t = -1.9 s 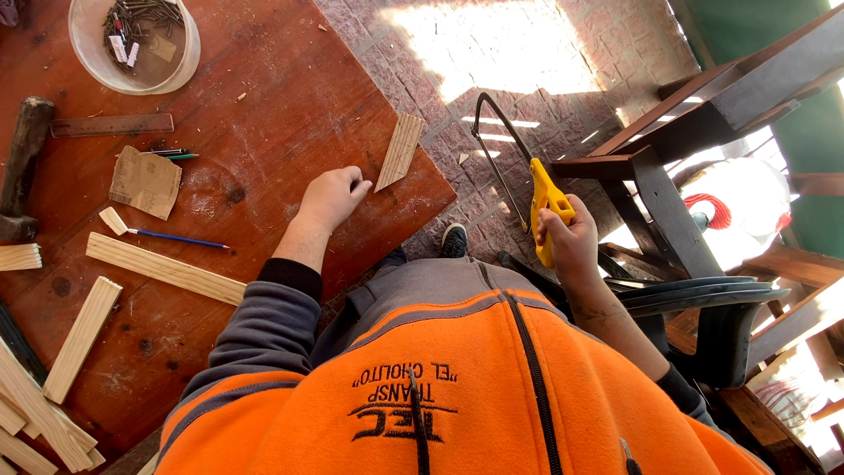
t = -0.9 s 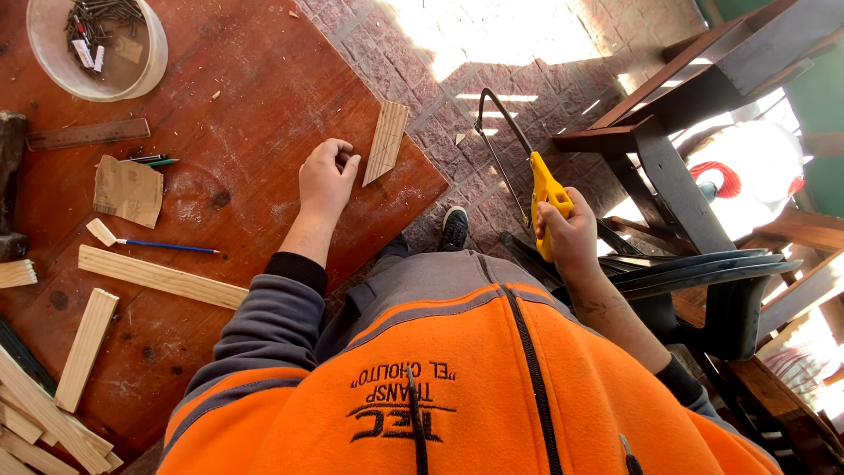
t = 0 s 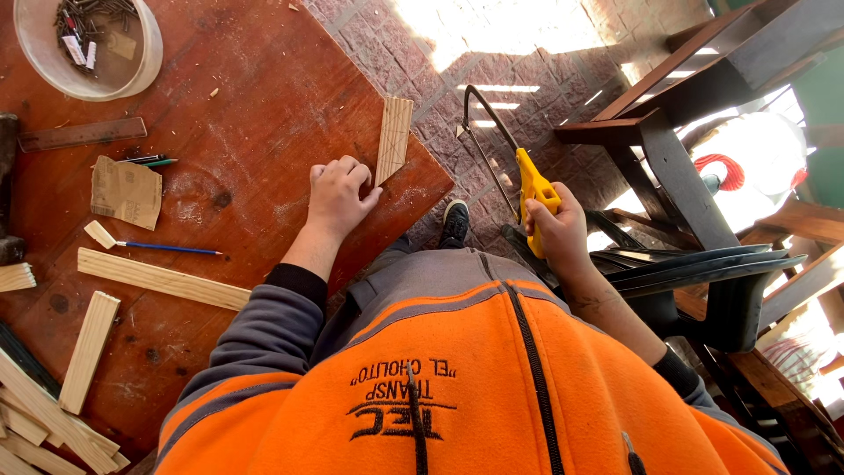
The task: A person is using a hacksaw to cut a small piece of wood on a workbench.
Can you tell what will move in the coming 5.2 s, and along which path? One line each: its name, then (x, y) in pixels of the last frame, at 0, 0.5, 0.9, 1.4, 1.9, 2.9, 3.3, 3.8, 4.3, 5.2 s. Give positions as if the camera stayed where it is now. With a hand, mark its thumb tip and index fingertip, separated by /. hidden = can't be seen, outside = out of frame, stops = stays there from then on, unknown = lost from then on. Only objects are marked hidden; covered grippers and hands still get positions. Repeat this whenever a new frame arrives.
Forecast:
hacksaw with yellow handle: (521, 158) (508, 161) (502, 158) (502, 150) (468, 140) (452, 145) (447, 146) (458, 142) (450, 144) (463, 139)
short wood piece with angled end: (393, 139) (393, 141) (394, 142) (415, 130) (424, 122) (421, 122) (422, 123) (424, 126) (424, 120) (427, 133)
left hand: (377, 193)/(363, 186) (366, 190)/(361, 192) (374, 185)/(361, 170) (404, 163)/(405, 143) (417, 160)/(416, 128) (416, 158)/(397, 146) (404, 151)/(397, 147) (404, 164)/(404, 128) (412, 163)/(415, 132) (401, 155)/(406, 127)
right hand: (528, 200)/(530, 197) (517, 202)/(520, 199) (515, 208)/(519, 203) (514, 218)/(516, 212) (488, 214)/(492, 214) (475, 221)/(479, 210) (471, 222)/(477, 212) (486, 217)/(491, 209) (478, 220)/(482, 211) (489, 213)/(493, 206)

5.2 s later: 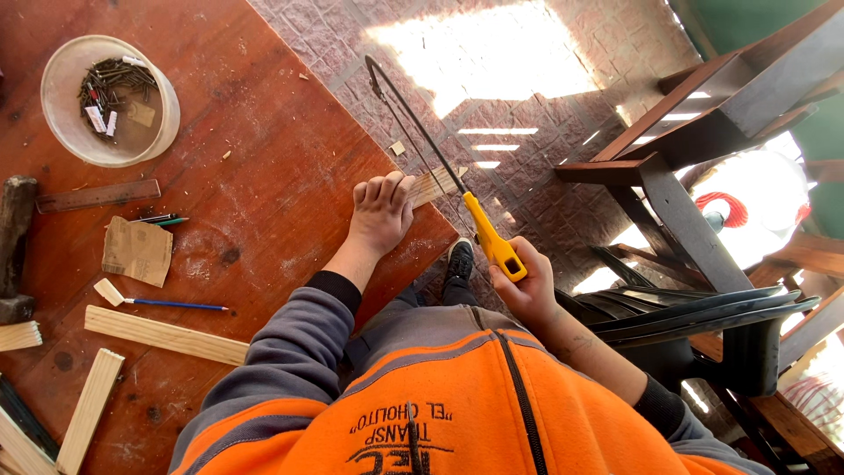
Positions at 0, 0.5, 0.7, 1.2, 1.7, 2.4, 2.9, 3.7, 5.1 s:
hacksaw with yellow handle: (467, 197) (464, 197) (461, 198) (454, 214) (462, 217) (442, 181) (437, 176) (424, 164) (471, 216)
left hand: (406, 208)/(411, 181) (411, 204)/(412, 182) (420, 202)/(415, 176) (425, 213)/(413, 180) (423, 215)/(412, 185) (426, 215)/(414, 183) stops
right hand: (495, 269)/(498, 261) (492, 269)/(494, 259) (487, 270)/(488, 263) (485, 281)/(488, 273) (489, 278)/(491, 271) (465, 240)/(473, 241) (460, 235)/(466, 232) (450, 221)/(458, 222) (484, 266)/(490, 271)

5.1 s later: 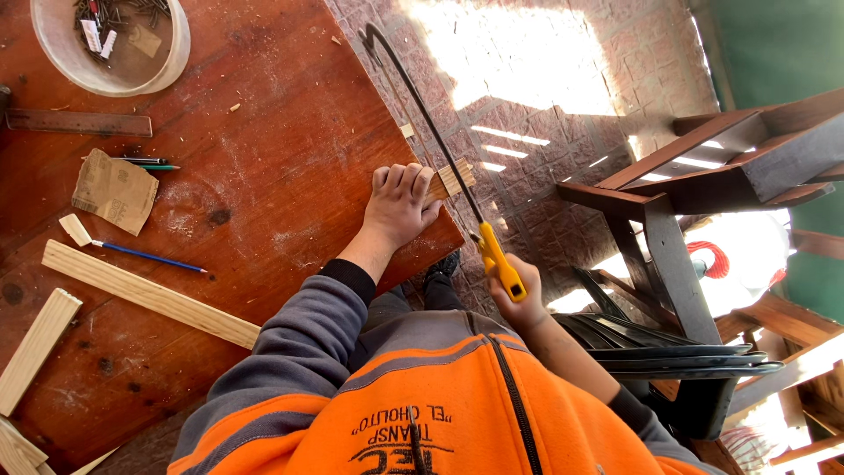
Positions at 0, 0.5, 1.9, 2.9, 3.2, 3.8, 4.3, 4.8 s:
hacksaw with yellow handle: (483, 226) (470, 199) (481, 215) (468, 187) (494, 176) (547, 165) (525, 188) (522, 202)
short wood piece with angled end: (444, 182) (443, 182) (443, 180) (442, 182) (444, 174) (411, 162) (413, 157) (420, 161)
left hand: (436, 207)/(429, 175) (436, 206)/(428, 173) (436, 209)/(427, 174) (435, 208)/(425, 170) (433, 194)/(427, 172) (397, 175)/(390, 154) (401, 164)/(405, 163) (413, 177)/(417, 174)
right hand: (486, 280)/(491, 285) (476, 260)/(480, 264) (484, 272)/(489, 276) (484, 253)/(488, 252) (507, 252)/(513, 253) (543, 253)/(551, 256) (527, 273)/(535, 266) (519, 286)/(525, 278)

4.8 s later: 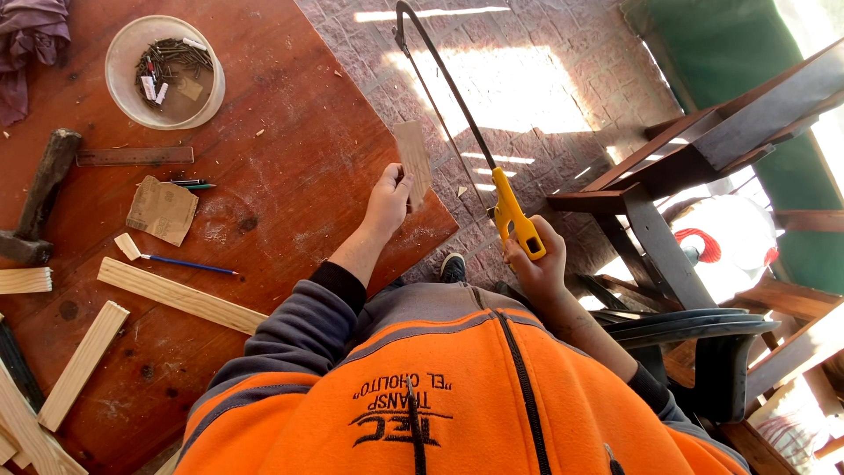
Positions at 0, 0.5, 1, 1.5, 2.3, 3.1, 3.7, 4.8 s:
hacksaw with yellow handle: (497, 173) (471, 191) (456, 197) (451, 190) (446, 166) (446, 170) (446, 175) (431, 209)
short wood piece with angled end: (413, 161) (431, 176) (433, 179) (435, 176) (440, 178) (439, 177) (439, 174) (428, 192)
left hand: (409, 174)/(412, 172) (423, 187)/(406, 190) (424, 200)/(417, 185) (422, 219)/(427, 189) (419, 217)/(429, 191) (425, 218)/(428, 192) (426, 218)/(429, 192) (406, 224)/(413, 207)
right hand: (505, 245)/(510, 238) (486, 253)/(491, 252) (472, 255)/(478, 255) (466, 250)/(475, 245) (464, 225)/(465, 222) (463, 231)/(467, 229) (462, 231)/(471, 235) (430, 260)/(436, 262)

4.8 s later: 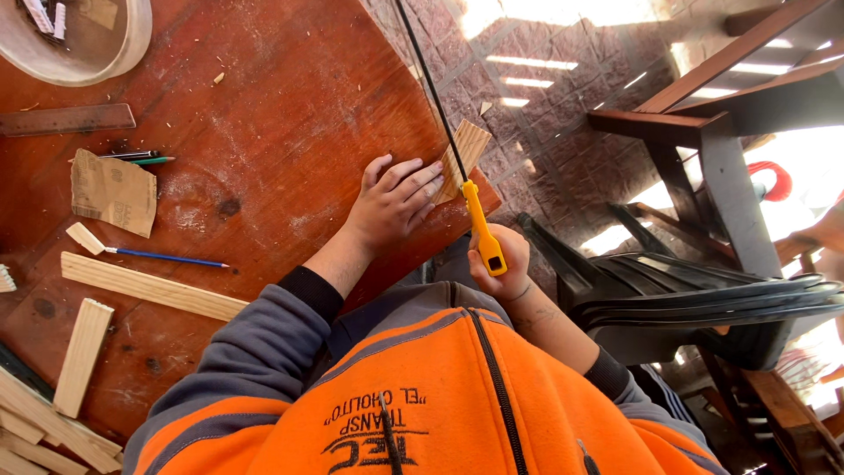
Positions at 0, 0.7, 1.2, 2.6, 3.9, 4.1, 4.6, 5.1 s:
hacksaw with yellow handle: (468, 186) (473, 178) (417, 240) (327, 276) (290, 319) (303, 342) (312, 350) (324, 336)
short wood piece with angled end: (462, 157) (447, 167) (372, 207) (307, 234) (312, 259) (314, 279) (313, 289) (314, 282)
left hand: (432, 201)/(442, 179) (433, 207)/(433, 187) (357, 241)/(355, 225) (294, 272)/(295, 249) (301, 290)/(306, 269) (308, 308)/(311, 288) (305, 312)/(306, 298) (306, 311)/(310, 296)
right hand: (467, 256)/(474, 257) (467, 256)/(471, 261) (417, 316)/(423, 317) (328, 336)/(332, 339) (319, 357)/(327, 359) (325, 379)/(331, 379) (332, 389)/(335, 382) (342, 386)/(347, 385)

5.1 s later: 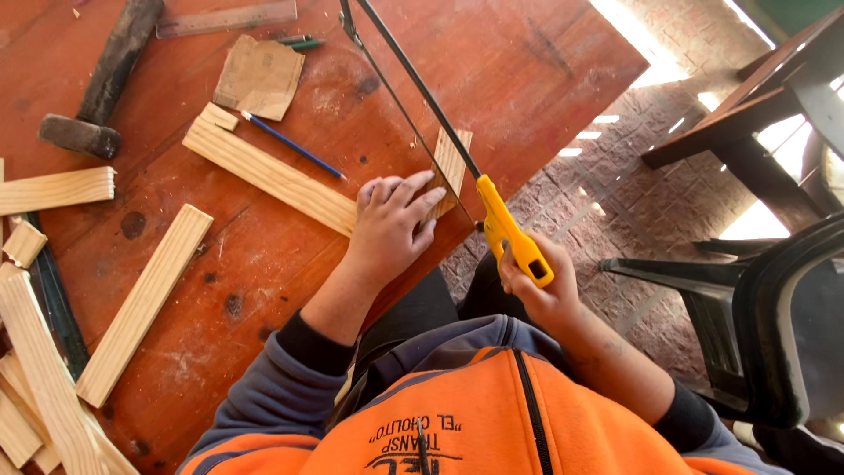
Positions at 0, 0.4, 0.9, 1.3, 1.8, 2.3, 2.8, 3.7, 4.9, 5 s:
hacksaw with yellow handle: (483, 181) (485, 185) (484, 183) (479, 181) (470, 162) (460, 155) (468, 154) (506, 225) (463, 160) (462, 160)
left hand: (432, 223)/(442, 192) (433, 221)/(443, 192) (433, 219)/(442, 193) (436, 220)/(443, 192) (437, 223)/(440, 189) (437, 222)/(439, 190) (439, 218)/(438, 188) (441, 219)/(439, 191) (445, 210)/(442, 189) (446, 209)/(443, 188)
right hand: (504, 269)/(509, 275) (507, 274)/(512, 277) (506, 270)/(506, 273) (498, 271)/(496, 271) (487, 248)/(487, 254) (480, 243)/(479, 240) (482, 244)/(484, 249) (516, 312)/(522, 321) (478, 244)/(478, 254) (478, 245)/(476, 253)

